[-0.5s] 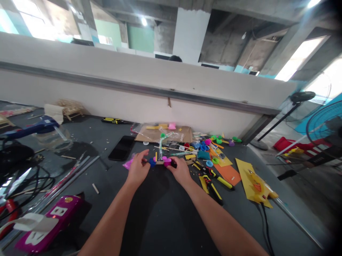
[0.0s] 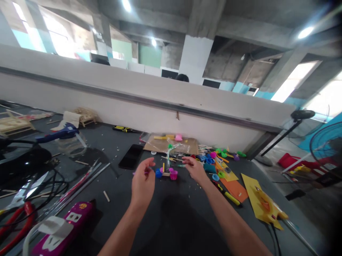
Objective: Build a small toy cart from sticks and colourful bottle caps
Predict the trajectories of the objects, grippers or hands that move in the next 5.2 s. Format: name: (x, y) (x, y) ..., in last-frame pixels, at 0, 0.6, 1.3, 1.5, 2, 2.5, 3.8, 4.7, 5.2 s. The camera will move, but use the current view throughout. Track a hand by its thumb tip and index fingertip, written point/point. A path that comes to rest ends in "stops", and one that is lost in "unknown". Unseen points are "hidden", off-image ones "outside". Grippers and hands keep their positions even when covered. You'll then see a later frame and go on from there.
small clear plastic wrapper: (168, 158) (186, 125) (187, 146) stops
left hand: (152, 169)/(154, 159) (152, 181)/(156, 180) (153, 182)/(155, 183) (153, 182)/(155, 184) (157, 185)/(158, 187) (153, 182)/(155, 183) (156, 179)/(158, 172) (160, 180)/(165, 167) (160, 179)/(162, 165)
right hand: (185, 165)/(180, 158) (175, 132)/(173, 129) (181, 180)/(178, 171) (182, 199)/(180, 184) (180, 201)/(182, 180) (184, 204)/(184, 182) (176, 180)/(176, 170) stops

